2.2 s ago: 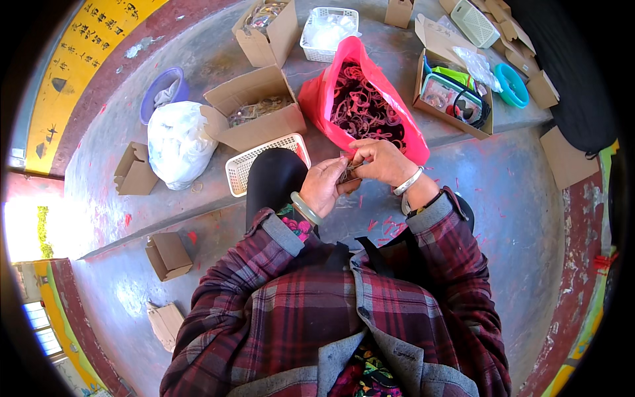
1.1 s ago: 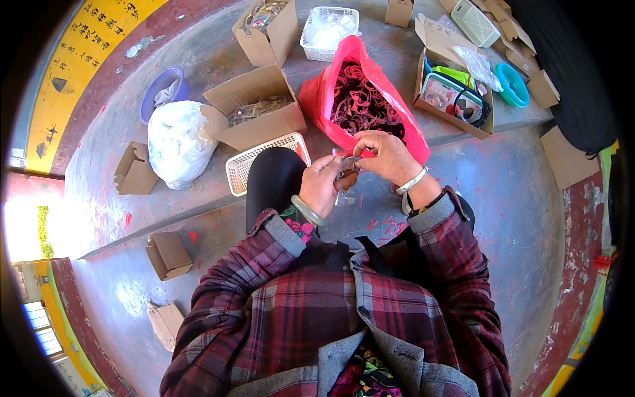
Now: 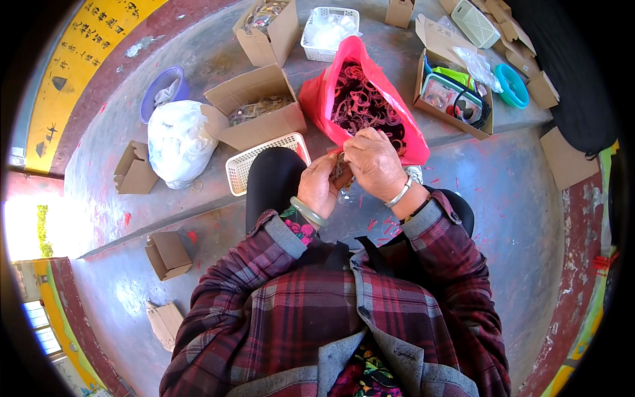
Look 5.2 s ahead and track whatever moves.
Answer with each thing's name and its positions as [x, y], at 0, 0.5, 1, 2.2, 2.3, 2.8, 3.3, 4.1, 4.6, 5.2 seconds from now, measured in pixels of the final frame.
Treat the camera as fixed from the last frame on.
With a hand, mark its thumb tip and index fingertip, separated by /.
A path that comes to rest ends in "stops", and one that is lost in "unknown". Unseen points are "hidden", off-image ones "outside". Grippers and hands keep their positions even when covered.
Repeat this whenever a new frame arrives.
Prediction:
left hand: [332, 154]/[345, 154] [334, 156]/[349, 157] [340, 159]/[347, 155] [333, 151]/[342, 150] [333, 152]/[341, 152] [332, 154]/[338, 149] [328, 151]/[336, 145] [325, 151]/[334, 145] [337, 155]/[346, 150] [342, 166]/[350, 167]
right hand: [353, 161]/[354, 160] [357, 163]/[352, 158] [353, 160]/[348, 149] [352, 149]/[357, 152] [352, 149]/[357, 153] [350, 152]/[352, 154] [349, 150]/[353, 152] [362, 139]/[362, 139] [355, 157]/[351, 148] [352, 166]/[351, 162]

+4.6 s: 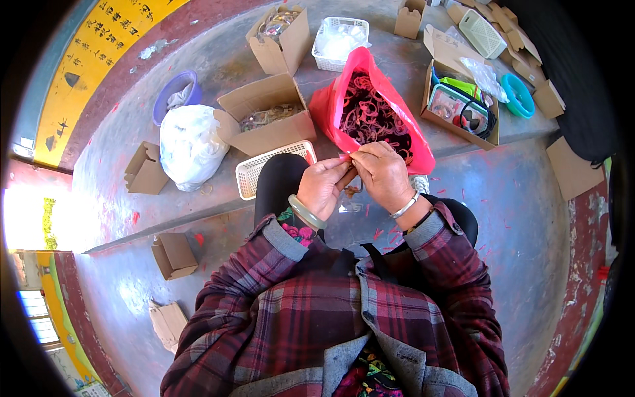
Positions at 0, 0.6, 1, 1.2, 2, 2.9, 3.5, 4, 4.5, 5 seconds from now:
small clear plastic bag with brown hair tie: [351, 187] [349, 190] [349, 188] hidden hidden hidden hidden [359, 192] [358, 198] [357, 201]
thin red adhesive backing strip: hidden hidden hidden hidden hidden hidden hidden [368, 172] [462, 177] hidden
left hand: [344, 163]/[353, 159] [348, 174]/[356, 174] [348, 179]/[352, 180] [347, 180]/[351, 181] [343, 184]/[348, 185] [345, 183]/[350, 181] [347, 180]/[352, 177] [354, 183]/[365, 180] [348, 183]/[360, 181] [349, 182]/[360, 180]
right hand: [361, 164]/[358, 156] [358, 174]/[357, 169] [357, 181]/[359, 180] [354, 182]/[356, 180] [354, 184]/[357, 182] [353, 183]/[355, 182] [356, 175]/[358, 174] [375, 169]/[373, 167] [476, 174]/[473, 171] [479, 264]/[480, 267]

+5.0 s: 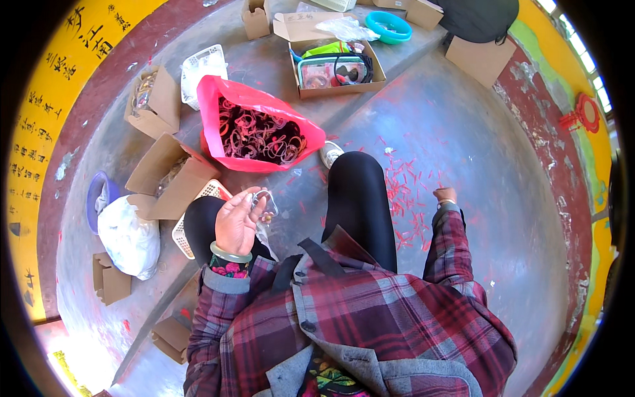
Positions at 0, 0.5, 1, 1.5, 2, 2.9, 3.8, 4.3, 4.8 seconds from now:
right hand: [435, 190]/[438, 193] [334, 140]/[330, 135] [263, 189]/[262, 185] [268, 189]/[266, 187] [272, 191]/[264, 186] [277, 190]/[265, 195] [269, 189]/[271, 189] [267, 192]/[271, 192] [270, 196]/[273, 197]

